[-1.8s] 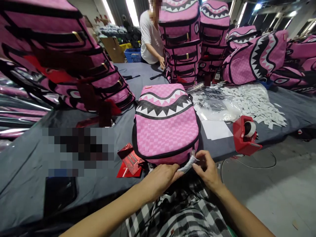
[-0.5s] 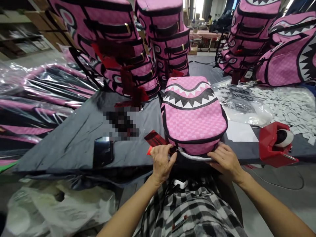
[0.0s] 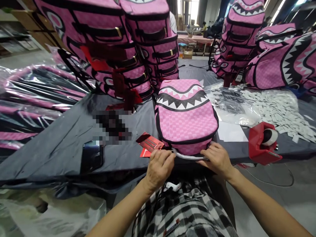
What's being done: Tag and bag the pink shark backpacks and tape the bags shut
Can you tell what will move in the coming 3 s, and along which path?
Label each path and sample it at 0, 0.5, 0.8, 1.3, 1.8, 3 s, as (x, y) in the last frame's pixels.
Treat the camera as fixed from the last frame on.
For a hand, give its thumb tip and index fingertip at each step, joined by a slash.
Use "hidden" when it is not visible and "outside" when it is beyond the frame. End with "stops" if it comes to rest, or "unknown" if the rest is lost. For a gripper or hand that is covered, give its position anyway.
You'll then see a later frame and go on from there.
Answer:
white paper handle wrap: (189, 157) (201, 155) (208, 154) (208, 148) stops
left hand: (175, 156)/(180, 153) (205, 157)/(203, 162) (209, 159)/(203, 166) (204, 156)/(203, 157) (203, 157)/(200, 163) (203, 156)/(202, 162)
right hand: (197, 158)/(200, 154) (205, 151)/(201, 147) (220, 160)/(217, 150) (277, 149)/(271, 156) (273, 150)/(276, 155) (198, 156)/(197, 156)

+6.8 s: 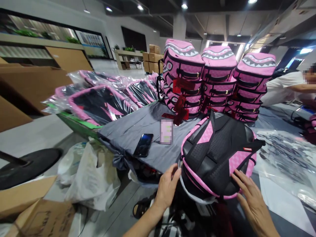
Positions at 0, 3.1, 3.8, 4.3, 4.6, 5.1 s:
pink shark backpack: (218, 155) (211, 145) (216, 149) stops
translucent white paper sheet: hidden (280, 199) outside outside (248, 233) outside
left hand: (182, 168)/(182, 164) (207, 194)/(221, 190) outside (256, 236)/outside (215, 207)/(211, 197) (212, 198)/(210, 207)
right hand: (236, 190)/(229, 174) (283, 194)/(284, 201) outside outside (260, 220)/(252, 225) (246, 221)/(247, 231)

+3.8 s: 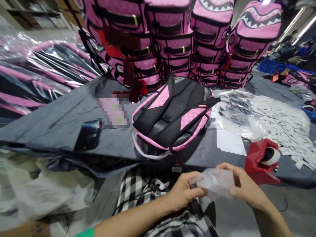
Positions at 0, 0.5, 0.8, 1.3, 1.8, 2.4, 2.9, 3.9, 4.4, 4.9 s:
pink shark backpack: (173, 115) (173, 115) (173, 115) (171, 117) (172, 118) (171, 118) (171, 118) (167, 117) stops
translucent white paper sheet: (213, 183) (212, 191) (200, 176) (212, 199) (180, 163) (175, 164) (172, 163) (171, 162) (167, 160) (170, 160)
left hand: (211, 192)/(207, 185) (203, 177)/(201, 191) (176, 167)/(174, 160) (172, 162)/(173, 168) (184, 173)/(185, 173) (171, 163)/(166, 158) (170, 161)/(169, 158) (168, 155)/(170, 153) (165, 156)/(169, 155) (170, 154)/(170, 154)
right hand: (220, 193)/(211, 179) (213, 181)/(212, 179) (207, 164)/(204, 169) (196, 169)/(200, 175) (174, 155)/(179, 159) (176, 157)/(172, 154) (174, 156)/(171, 153) (171, 151)/(174, 156) (168, 163)/(166, 159) (172, 155)/(173, 154)

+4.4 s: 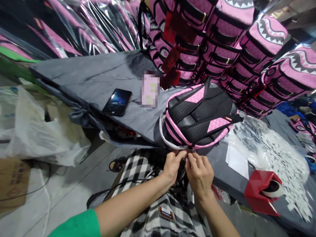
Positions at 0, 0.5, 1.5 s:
left hand: (189, 151)/(189, 151) (191, 151)/(189, 151) (194, 161)/(194, 156)
right hand: (188, 158)/(187, 154) (194, 153)/(194, 152) (189, 155)/(188, 155)

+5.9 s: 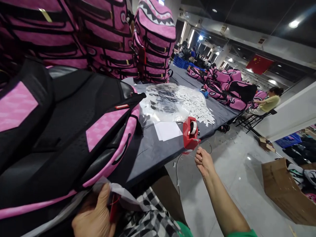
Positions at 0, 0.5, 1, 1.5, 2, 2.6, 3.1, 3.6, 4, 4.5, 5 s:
pink shark backpack: (62, 135) (67, 132) (61, 136) (55, 140) (57, 135) (56, 137) (60, 137) (57, 137) (56, 138) (60, 136) (69, 134)
translucent white paper sheet: (116, 192) (118, 193) (119, 192) (121, 192) (112, 192) (109, 189) (110, 190) (112, 190) (113, 196) (109, 199) (112, 197)
strip of clear tape: (198, 145) (196, 146) (190, 152) (132, 189) (102, 183) hidden hidden hidden hidden hidden hidden
right hand: (197, 145)/(200, 150) (196, 148)/(198, 153) (190, 151)/(192, 157) (137, 190)/(147, 185) (105, 186)/(119, 182) (98, 185)/(119, 176) (101, 188)/(117, 183) (101, 181)/(115, 175) (106, 180)/(120, 176) (113, 183)/(104, 183) unknown

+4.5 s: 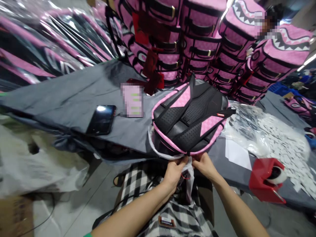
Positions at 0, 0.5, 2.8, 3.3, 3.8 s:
pink shark backpack: (190, 120) (197, 122) (204, 129) (197, 128) (198, 120)
left hand: (191, 156)/(191, 156) (191, 156)/(189, 152) (181, 86)/(179, 88) (177, 78)/(174, 81) unknown

